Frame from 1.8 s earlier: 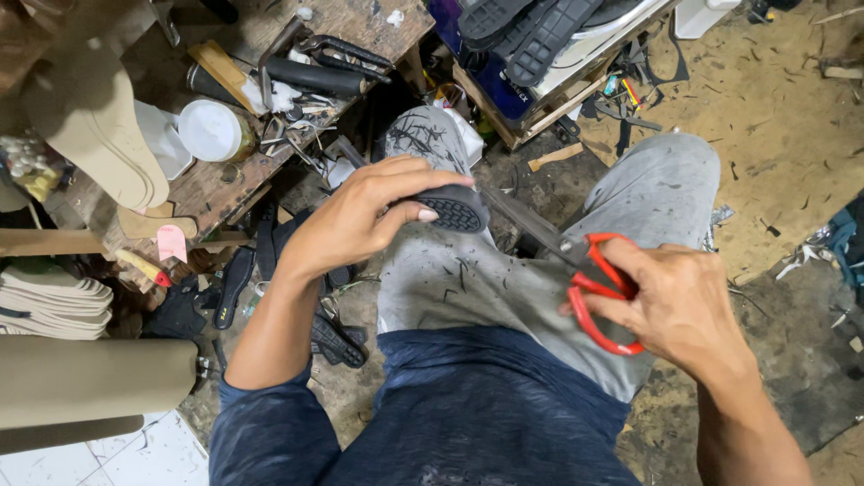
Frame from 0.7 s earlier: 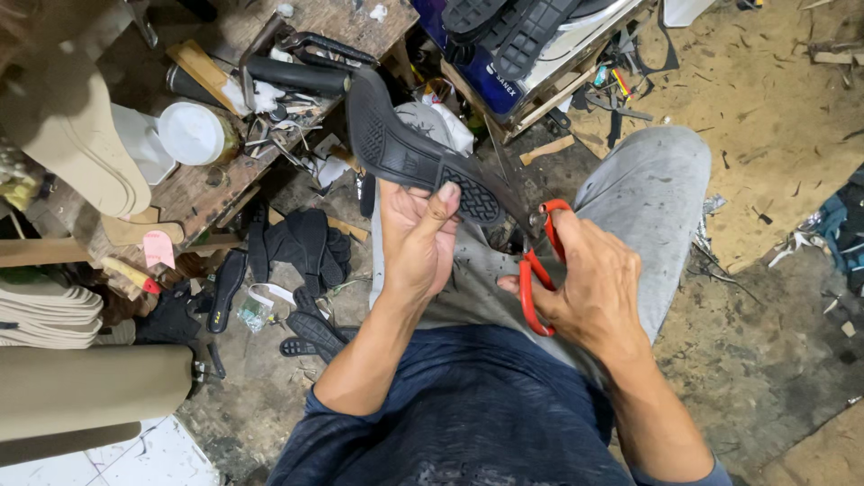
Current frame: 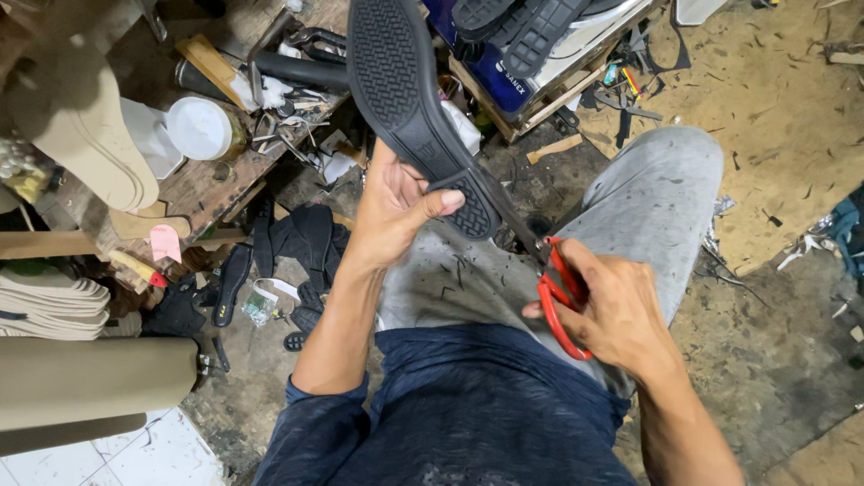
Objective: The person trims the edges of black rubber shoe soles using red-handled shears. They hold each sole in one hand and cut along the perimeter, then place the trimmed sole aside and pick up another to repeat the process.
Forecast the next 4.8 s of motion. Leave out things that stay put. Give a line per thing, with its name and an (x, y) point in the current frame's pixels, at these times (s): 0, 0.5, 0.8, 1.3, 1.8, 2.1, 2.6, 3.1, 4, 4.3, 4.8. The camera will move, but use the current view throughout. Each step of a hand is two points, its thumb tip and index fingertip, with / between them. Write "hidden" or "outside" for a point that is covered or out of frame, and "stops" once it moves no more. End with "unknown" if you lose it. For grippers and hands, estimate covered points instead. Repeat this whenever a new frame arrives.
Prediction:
black rubber shoe sole: (421, 124) (437, 137) (412, 122) (448, 152) (474, 186) (477, 196) (469, 199) (474, 195) (463, 206) (456, 193) (460, 207)
red-handled shears: (544, 259) (543, 269) (547, 271) (560, 291) (568, 331) (544, 257) (547, 245) (553, 258) (536, 248) (530, 254) (533, 256)
left hand: (457, 198)/(425, 114) (442, 168)/(436, 124) (446, 176)/(403, 99) (462, 180)/(446, 134) (486, 210)/(473, 164) (473, 190)/(467, 160) (474, 209)/(453, 141) (483, 214)/(461, 149) (472, 216)/(453, 149) (458, 195)/(443, 136) (457, 204)/(445, 142)
right hand: (525, 307)/(565, 272) (534, 302)/(549, 289) (539, 299)/(553, 293) (531, 283)/(528, 277) (530, 280)/(535, 270) (526, 313)/(533, 269) (536, 270)/(563, 271) (526, 296)/(533, 273) (522, 284)/(559, 255) (515, 287)/(552, 253) (521, 291)/(550, 257)

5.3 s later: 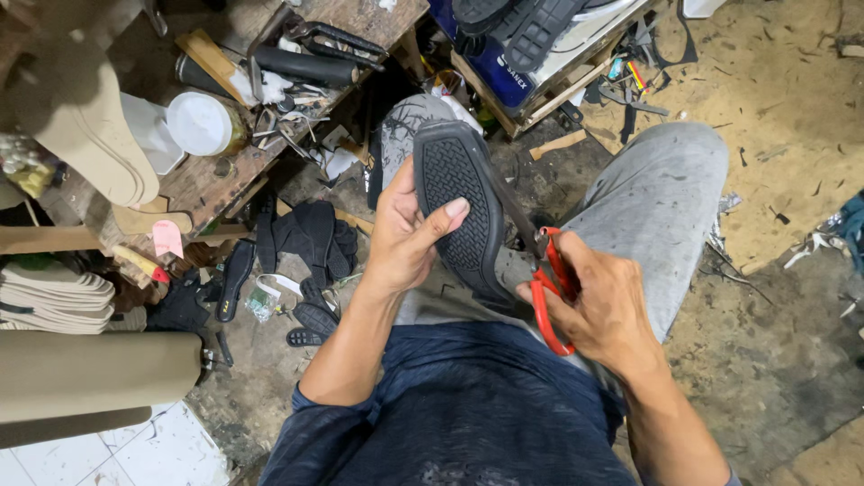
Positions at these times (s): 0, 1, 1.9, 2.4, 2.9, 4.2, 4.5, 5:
black rubber shoe sole: (463, 209) (460, 218) (442, 235) (439, 242) (433, 238) (444, 230) stops
red-handled shears: (536, 254) (554, 251) (550, 258) (552, 268) (559, 264) (565, 283) (564, 281) (568, 271)
left hand: (460, 207)/(451, 147) (457, 217)/(465, 171) (442, 239)/(459, 193) (437, 247)/(455, 199) (433, 247)/(457, 204) (447, 231)/(462, 197) stops
right hand: (522, 287)/(555, 261) (542, 285)/(575, 266) (534, 300)/(572, 257) (539, 304)/(583, 269) (565, 300)/(588, 272) (573, 328)/(568, 306) (569, 325)/(570, 311) (571, 313)/(575, 300)

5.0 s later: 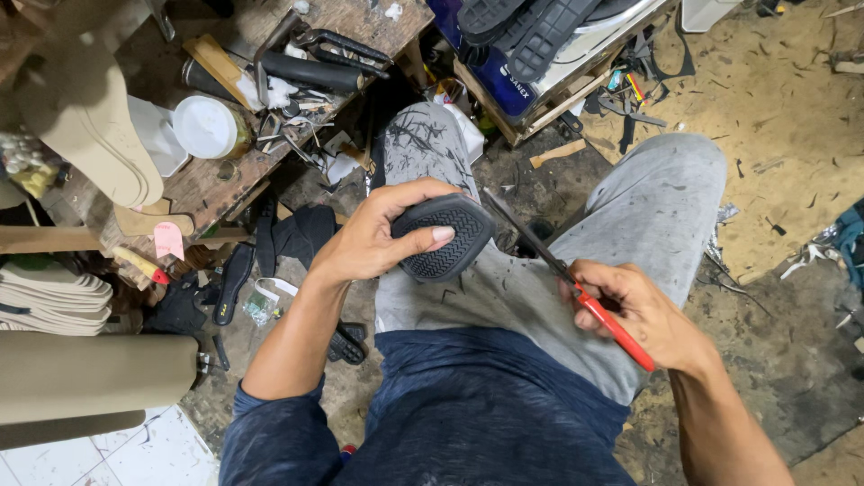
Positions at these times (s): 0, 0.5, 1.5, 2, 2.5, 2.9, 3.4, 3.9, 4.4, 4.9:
black rubber shoe sole: (445, 236) (452, 241) (449, 168) (444, 151) (436, 164) (423, 153) (422, 149) (423, 148) (425, 155) (433, 155)
red-handled shears: (568, 278) (569, 277) (551, 244) (545, 250) (531, 232) (527, 247) (525, 253) (541, 257) (542, 260) (530, 255)
left hand: (449, 237)/(464, 204) (456, 244)/(472, 214) (464, 189)/(444, 153) (458, 174)/(436, 136) (458, 188)/(436, 158) (450, 184)/(423, 145) (447, 182)/(422, 138) (444, 187)/(418, 134) (429, 175)/(422, 135) (457, 198)/(425, 129)
right hand: (571, 320)/(575, 307) (569, 317)/(593, 297) (536, 266)/(542, 277) (514, 290)/(543, 257) (491, 277)/(546, 224) (492, 290)/(539, 245) (492, 293)/(545, 263) (515, 292)/(553, 273) (523, 287)/(559, 281) (516, 283)/(547, 258)

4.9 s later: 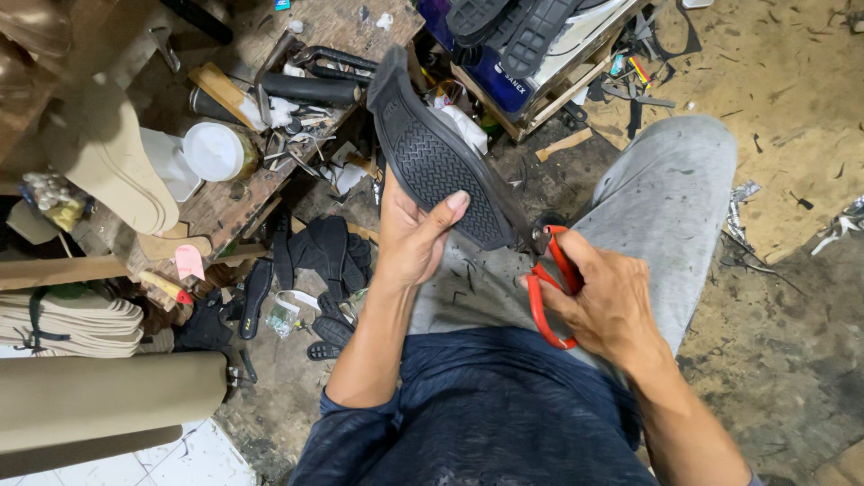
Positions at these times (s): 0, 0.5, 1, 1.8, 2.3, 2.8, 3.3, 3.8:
black rubber shoe sole: (432, 159) (445, 150) (450, 184) (514, 225) (468, 165) (395, 110) (418, 132) (441, 140)
red-handled shears: (537, 251) (563, 239) (547, 249) (599, 215) (583, 225) (574, 259) (557, 257) (584, 254)
left hand: (459, 200)/(423, 134) (478, 209)/(438, 132) (458, 199)/(422, 133) (466, 194)/(460, 160) (480, 178)/(466, 142) (439, 156)/(379, 105) (451, 173)/(402, 123) (462, 182)/(427, 134)
right hand: (526, 281)/(555, 253) (552, 262)/(569, 265) (541, 276)/(564, 265) (536, 260)/(554, 235) (547, 256)/(567, 233) (558, 293)/(595, 268) (547, 287)/(571, 265) (565, 263)/(585, 246)

